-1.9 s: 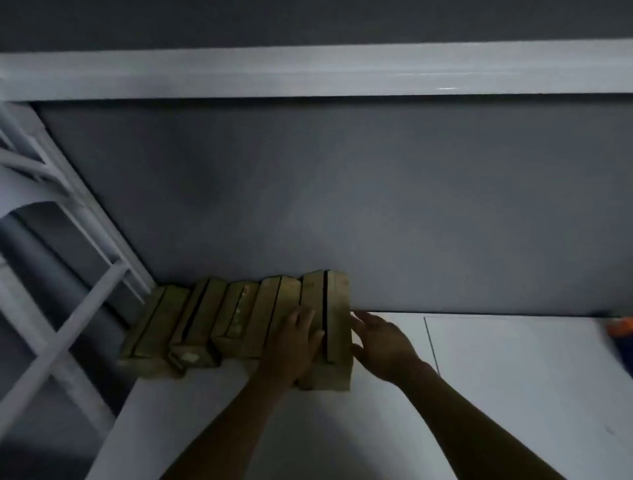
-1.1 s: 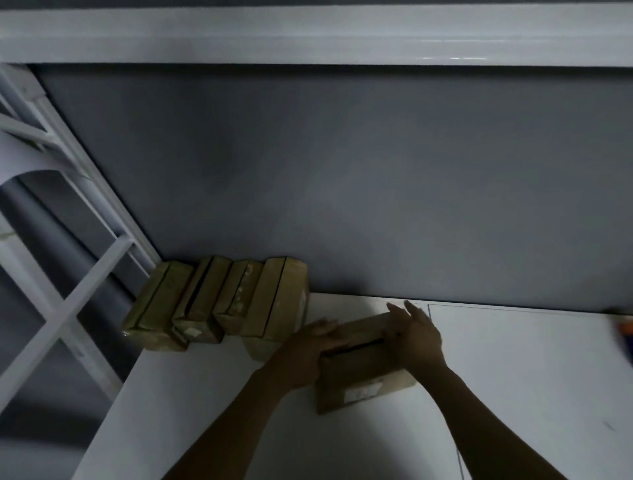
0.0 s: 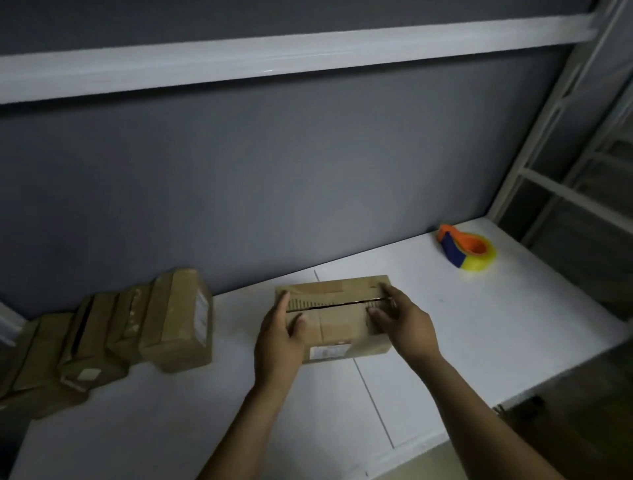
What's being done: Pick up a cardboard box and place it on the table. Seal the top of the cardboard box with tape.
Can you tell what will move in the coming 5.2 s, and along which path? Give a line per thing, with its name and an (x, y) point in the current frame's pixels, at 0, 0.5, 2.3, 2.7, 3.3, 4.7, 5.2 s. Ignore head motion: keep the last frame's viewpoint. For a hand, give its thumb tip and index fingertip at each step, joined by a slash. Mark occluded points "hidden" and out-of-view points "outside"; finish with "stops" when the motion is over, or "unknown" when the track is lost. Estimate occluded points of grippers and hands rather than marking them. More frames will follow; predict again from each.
rectangular brown cardboard box: (335, 319) (448, 312) (450, 264) (446, 267) (453, 269) stops
blue and orange tape dispenser with yellow roll: (467, 247) (467, 247) (456, 253) (461, 257) (461, 235) (444, 243) (441, 245)
left hand: (301, 314)/(287, 289) (415, 303)/(393, 280) (457, 273)/(419, 262) (453, 277)/(418, 266) (443, 199)/(449, 211) (416, 228)/(422, 232) (411, 227)/(418, 231)
right hand: (373, 306)/(384, 281) (483, 295)/(486, 274) (470, 272)/(468, 254) (489, 254)/(476, 247) (513, 199)/(510, 200) (505, 227)/(474, 194) (479, 230)/(466, 199)

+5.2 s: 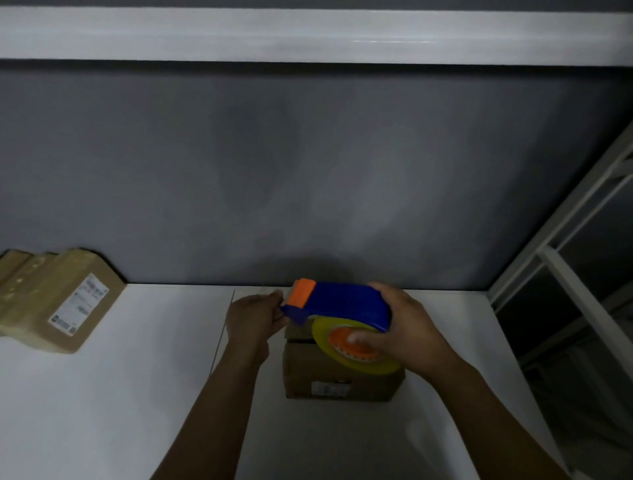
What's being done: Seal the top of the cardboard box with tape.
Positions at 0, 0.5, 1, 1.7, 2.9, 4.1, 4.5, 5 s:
rectangular brown cardboard box: (339, 363) (339, 363) (339, 363) (339, 363) (339, 363) (347, 366) (351, 373) (350, 376)
blue and orange tape dispenser with yellow roll: (348, 324) (350, 324) (352, 325) (382, 318) (359, 331) (356, 331) (368, 339) (386, 349)
left hand: (282, 293)/(282, 303) (273, 287)/(272, 291) (279, 278)/(277, 283) (281, 314)/(283, 314) (274, 344)/(275, 349) (317, 349)/(296, 313) (331, 368)/(314, 315) (328, 370)/(317, 317)
right hand: (345, 337)/(356, 284) (355, 343)/(364, 291) (355, 354)/(362, 299) (391, 347)/(383, 294) (362, 344)/(354, 301) (364, 354)/(355, 296) (370, 353)/(359, 301) (389, 364)/(376, 309)

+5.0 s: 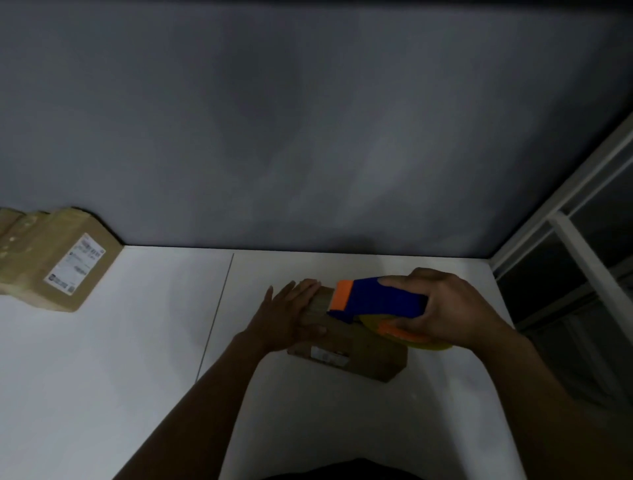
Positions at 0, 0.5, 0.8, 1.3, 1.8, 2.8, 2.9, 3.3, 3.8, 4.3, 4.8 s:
rectangular brown cardboard box: (348, 336) (353, 336) (353, 335) (353, 336) (329, 341) (312, 343) (311, 344) (305, 343) (302, 330) (287, 321) (289, 323)
blue and orange tape dispenser with yellow roll: (387, 310) (413, 324) (410, 325) (407, 326) (387, 330) (403, 347) (399, 347) (396, 351) (395, 355) (422, 360) (394, 361)
left hand: (327, 330)/(317, 280) (325, 330)/(315, 278) (327, 333)/(325, 297) (349, 360)/(354, 294) (321, 368)/(325, 304) (301, 368)/(310, 300) (301, 369)/(308, 300) (307, 334)/(300, 304) (338, 381)/(343, 313) (317, 361)/(320, 297) (340, 335)/(329, 304)
right hand: (388, 324)/(378, 270) (415, 345)/(404, 289) (410, 343)/(399, 294) (402, 343)/(388, 290) (390, 343)/(371, 292) (408, 369)/(395, 311) (405, 373)/(392, 317) (400, 374)/(392, 318) (394, 378)/(390, 319) (426, 387)/(422, 328) (402, 387)/(395, 341)

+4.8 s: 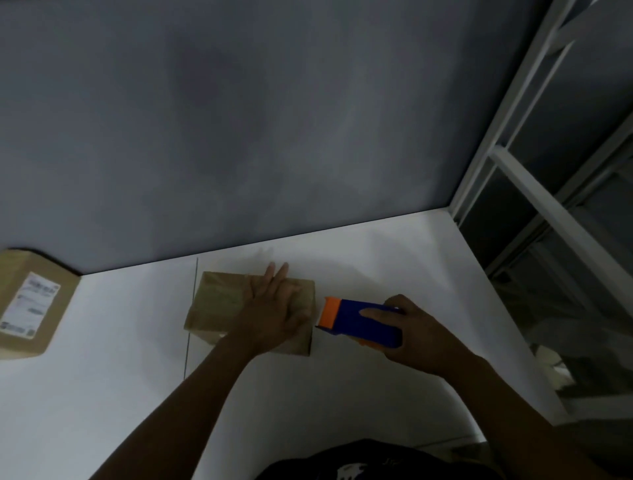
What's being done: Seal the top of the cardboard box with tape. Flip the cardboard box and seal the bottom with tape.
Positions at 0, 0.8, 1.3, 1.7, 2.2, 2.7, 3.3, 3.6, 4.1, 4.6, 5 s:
rectangular brown cardboard box: (252, 312) (245, 301) (256, 287) (258, 289) (244, 295) (240, 320) (264, 275) (284, 268) (280, 289) stops
blue and orange tape dispenser with yellow roll: (364, 324) (378, 304) (386, 301) (385, 306) (393, 308) (393, 308) (389, 304) (392, 308) (391, 296) (372, 292) (362, 297)
left hand: (308, 311)/(296, 285) (306, 298)/(305, 268) (311, 292)/(305, 264) (296, 290)/(293, 267) (292, 289)/(285, 268) (263, 314)/(256, 284) (303, 312)/(281, 268) (311, 309)/(288, 268) (316, 296)/(294, 267) (322, 252)/(316, 222) (304, 254)/(300, 232)
right hand: (377, 346)/(363, 305) (371, 313)/(376, 286) (401, 289)/(409, 285) (375, 283)/(386, 265) (302, 309)/(307, 288) (285, 314)/(293, 286) (362, 304)/(383, 295) (399, 322)/(431, 315) (398, 299)/(399, 285) (391, 267)/(378, 245) (382, 270)/(369, 242)

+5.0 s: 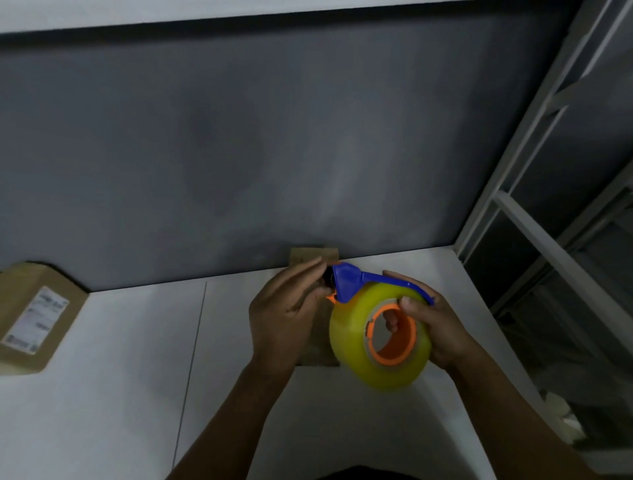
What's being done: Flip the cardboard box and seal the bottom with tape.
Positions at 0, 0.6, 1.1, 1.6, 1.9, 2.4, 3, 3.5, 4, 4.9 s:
rectangular brown cardboard box: (318, 312) (318, 312) (318, 312) (318, 312) (318, 312) (318, 312) (318, 312) (293, 302) (303, 305) (318, 306)
blue and orange tape dispenser with yellow roll: (380, 327) (369, 320) (354, 320) (350, 313) (388, 315) (379, 334) (376, 340) (360, 343) (361, 352) (358, 349)
left hand: (322, 283)/(320, 262) (290, 303)/(299, 301) (288, 301)/(284, 293) (284, 290)/(286, 291) (258, 300)/(263, 301) (276, 321)/(275, 333) (279, 328)/(245, 315) (279, 322)/(276, 312) (309, 317)/(300, 291) (321, 323)/(301, 292)
right hand: (398, 302)/(382, 275) (388, 307)/(378, 268) (370, 334)/(357, 268) (359, 341)/(361, 294) (397, 340)/(394, 298) (385, 362)/(381, 319) (379, 366)/(376, 324) (363, 371)/(361, 328) (372, 377)/(364, 319) (364, 362)/(343, 323)

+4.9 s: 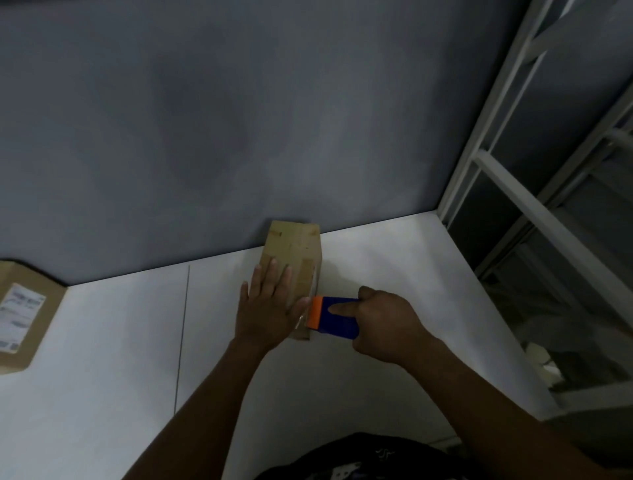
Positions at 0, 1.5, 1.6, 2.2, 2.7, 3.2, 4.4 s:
rectangular brown cardboard box: (292, 277) hidden (274, 273) (276, 266) (275, 269) (271, 271) (263, 280)
blue and orange tape dispenser with yellow roll: (341, 318) hidden (368, 297) (361, 311) stops

